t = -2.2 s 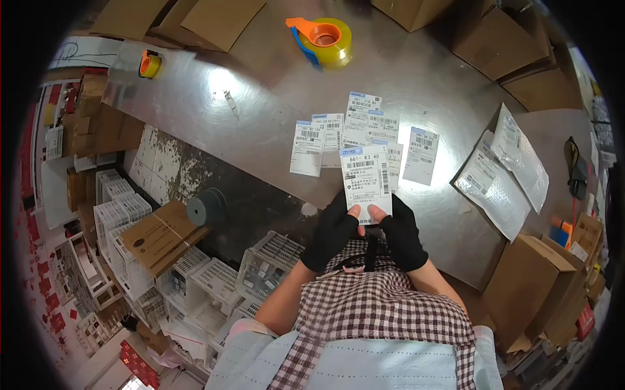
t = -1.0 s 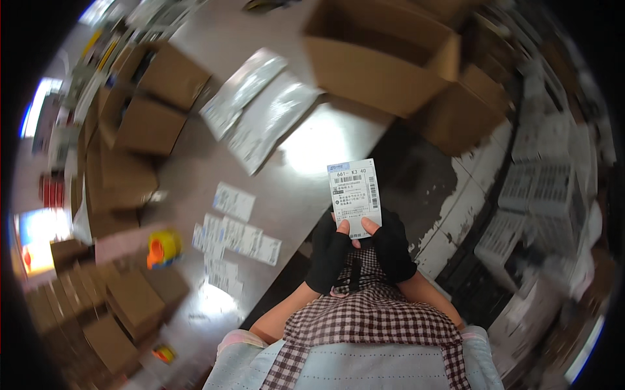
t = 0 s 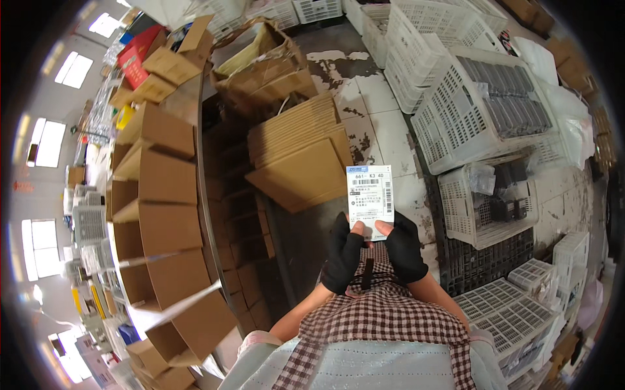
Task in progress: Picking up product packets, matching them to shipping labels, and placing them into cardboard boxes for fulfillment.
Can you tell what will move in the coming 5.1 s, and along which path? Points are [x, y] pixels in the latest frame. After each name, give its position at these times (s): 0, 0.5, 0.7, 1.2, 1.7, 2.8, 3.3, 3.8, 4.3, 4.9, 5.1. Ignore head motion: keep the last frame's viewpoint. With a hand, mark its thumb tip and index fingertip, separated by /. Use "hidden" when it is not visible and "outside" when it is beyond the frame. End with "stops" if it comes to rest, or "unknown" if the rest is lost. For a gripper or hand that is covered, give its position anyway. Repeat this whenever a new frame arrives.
white shipping label: [370, 202] [402, 77] [400, 52] [365, 14] [362, 20] [383, 23] [378, 31] [382, 27] outside [518, 149] [500, 249]
clear packet of grain: hidden hidden hidden [460, 64] [460, 64] [447, 66] [467, 61] [463, 61] [471, 8] [548, 169] [492, 303]
white padded envelope: hidden [437, 45] [437, 45] [437, 45] [434, 73] [423, 38] [423, 38] [423, 38] [423, 38] hidden hidden
left hand: [358, 224]/[364, 221] [397, 110]/[399, 110] [397, 82]/[399, 83] [361, 26]/[359, 28] [358, 21]/[357, 24] [383, 22]/[380, 24] [378, 26]/[374, 29] [382, 24]/[379, 26] [423, 9]/[427, 18] [495, 163]/[487, 171] [475, 244]/[467, 244]
right hand: [381, 224]/[372, 214] [411, 109]/[404, 109] [409, 81]/[403, 82] [414, 42]/[414, 44] [435, 85]/[446, 98] [442, 84]/[448, 91] [467, 81]/[473, 84] [460, 81]/[467, 88] [467, 37]/[473, 49] [475, 171]/[471, 187] [438, 251]/[430, 259]

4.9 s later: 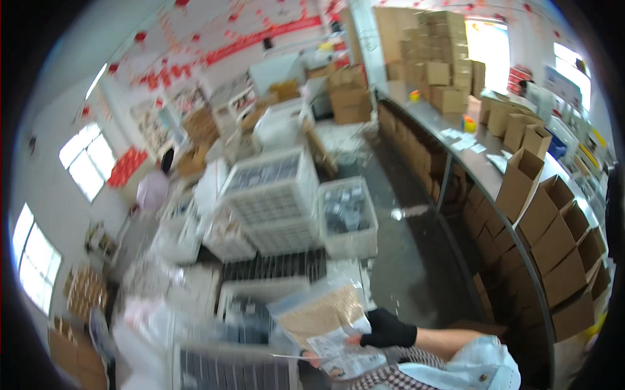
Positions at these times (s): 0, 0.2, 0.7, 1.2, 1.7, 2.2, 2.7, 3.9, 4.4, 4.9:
white shipping label: [296, 357] [333, 280] [380, 159] [420, 131] [429, 127] stops
clear packet of grain: [327, 327] [387, 240] [418, 140] [454, 135] [448, 119] [441, 110] [444, 106] [393, 113] [400, 115] [410, 106]
clear packet of grain: hidden hidden hidden hidden hidden hidden hidden [362, 173] [379, 193] [376, 162]
open cardboard box: [437, 74] [437, 74] [437, 74] [437, 74] [437, 74] [423, 71] [421, 98] stops
left hand: [310, 351]/[314, 346] [341, 289]/[346, 290] [382, 177]/[385, 175] [417, 138]/[418, 140] [425, 94]/[419, 85] [411, 63]/[410, 60] [414, 102]/[416, 97] [381, 119]/[392, 130] [387, 120]/[392, 131] [391, 121]/[400, 133]
right hand: [353, 342]/[352, 331] [389, 284]/[388, 279] [429, 182]/[431, 184] [461, 163]/[465, 166] [452, 142]/[458, 146] [443, 125]/[448, 130] [448, 121]/[453, 125] [418, 136]/[421, 134] [420, 129]/[422, 130] [411, 120]/[412, 124]

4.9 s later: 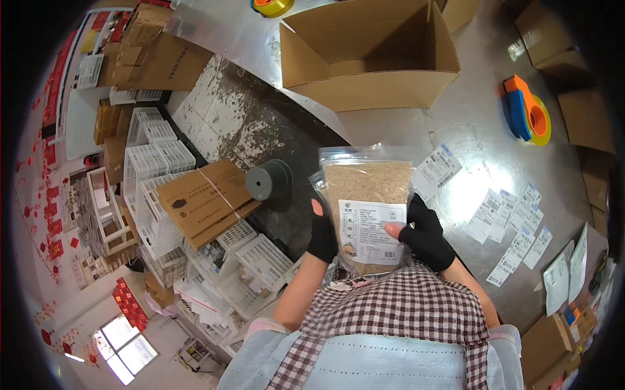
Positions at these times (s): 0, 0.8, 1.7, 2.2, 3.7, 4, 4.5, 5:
clear packet of grain: [369, 210] [515, 186] [465, 209] hidden [406, 184] [394, 177] [400, 176] [302, 135]
clear packet of grain: [320, 191] [376, 193] [389, 207] [390, 203] [372, 168] hidden hidden hidden
left hand: [315, 199]/[350, 191] [335, 184]/[364, 174] [375, 200]/[388, 193] [379, 185]/[396, 196] [377, 178]/[375, 172] [358, 170]/[359, 164] [399, 185]/[394, 169] [282, 196]/[261, 147]
right hand: [389, 230]/[390, 210] [539, 228]/[536, 193] [496, 226]/[490, 194] unknown

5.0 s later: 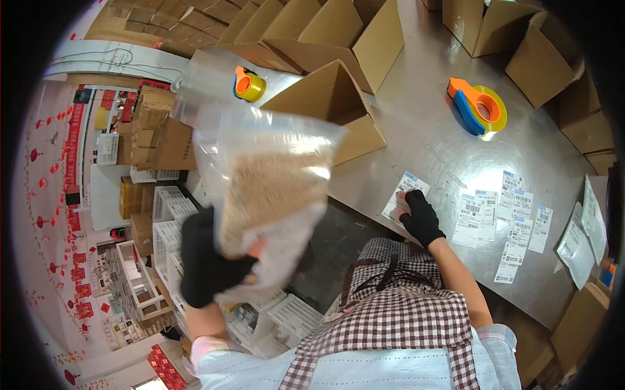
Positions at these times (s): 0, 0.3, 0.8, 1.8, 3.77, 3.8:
white shipping label: [405, 198] [405, 198] [405, 198] [405, 198] [374, 215] [375, 213]
clear packet of grain: [269, 200] [293, 107] [343, 123] [327, 121] stops
left hand: [265, 240]/[248, 211] [267, 127]/[273, 105] [323, 141]/[327, 124] [384, 216]/[380, 200] [256, 216]/[268, 217] [279, 212]/[294, 214]
right hand: [403, 212]/[404, 195] [401, 210]/[403, 193] [405, 213]/[408, 199] [410, 211]/[411, 210] [398, 231]/[399, 231] [393, 235]/[396, 234]

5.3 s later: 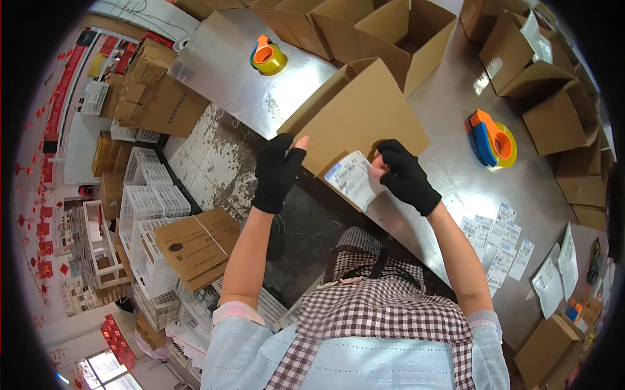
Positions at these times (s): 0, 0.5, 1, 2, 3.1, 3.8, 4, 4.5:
white shipping label: [353, 179] [340, 168] [354, 167] [356, 166] hidden hidden hidden hidden
open cardboard box: [353, 132] [357, 126] [352, 132] [347, 133] [402, 188] [382, 176] stops
left hand: [302, 139]/[292, 153] [312, 143]/[305, 150] [305, 137]/[299, 143] [309, 136]/[299, 144] [354, 245]/[347, 229] [361, 174]/[361, 173] [353, 171]/[354, 171] [347, 190]/[345, 188]
right hand: [374, 175]/[379, 173] [342, 184]/[337, 164] [368, 216]/[360, 193] [376, 200]/[362, 191] [436, 126]/[423, 129] [399, 160]/[393, 159] [399, 142]/[394, 142] [405, 177]/[400, 173]

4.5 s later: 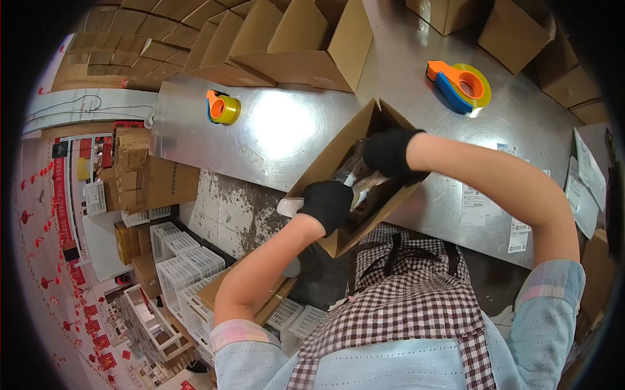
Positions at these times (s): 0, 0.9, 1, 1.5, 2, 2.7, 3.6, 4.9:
clear packet of grain: [352, 170] [359, 166] [355, 166] [355, 168] [355, 170] [391, 176] [554, 102] hidden
clear packet of grain: [370, 187] [376, 189] [375, 187] [381, 182] [380, 184] [383, 198] [561, 111] hidden
open cardboard box: [359, 177] [358, 176] [357, 178] [356, 180] [365, 177] [379, 194] [556, 104] [556, 104]
white label backing paper: [289, 207] [328, 215] [334, 216] [308, 202] hidden hidden [526, 195] hidden
left hand: [339, 202]/[337, 201] [359, 196]/[359, 182] [361, 197]/[359, 185] [371, 198]/[365, 183] [353, 242]/[355, 236] [335, 196]/[337, 186] [519, 135]/[526, 152] unknown
right hand: [385, 167]/[380, 165] [381, 161]/[379, 160] [380, 161]/[379, 159] [382, 160]/[380, 158] [407, 115]/[385, 106] [432, 201]/[421, 170] [537, 210]/[535, 194] unknown

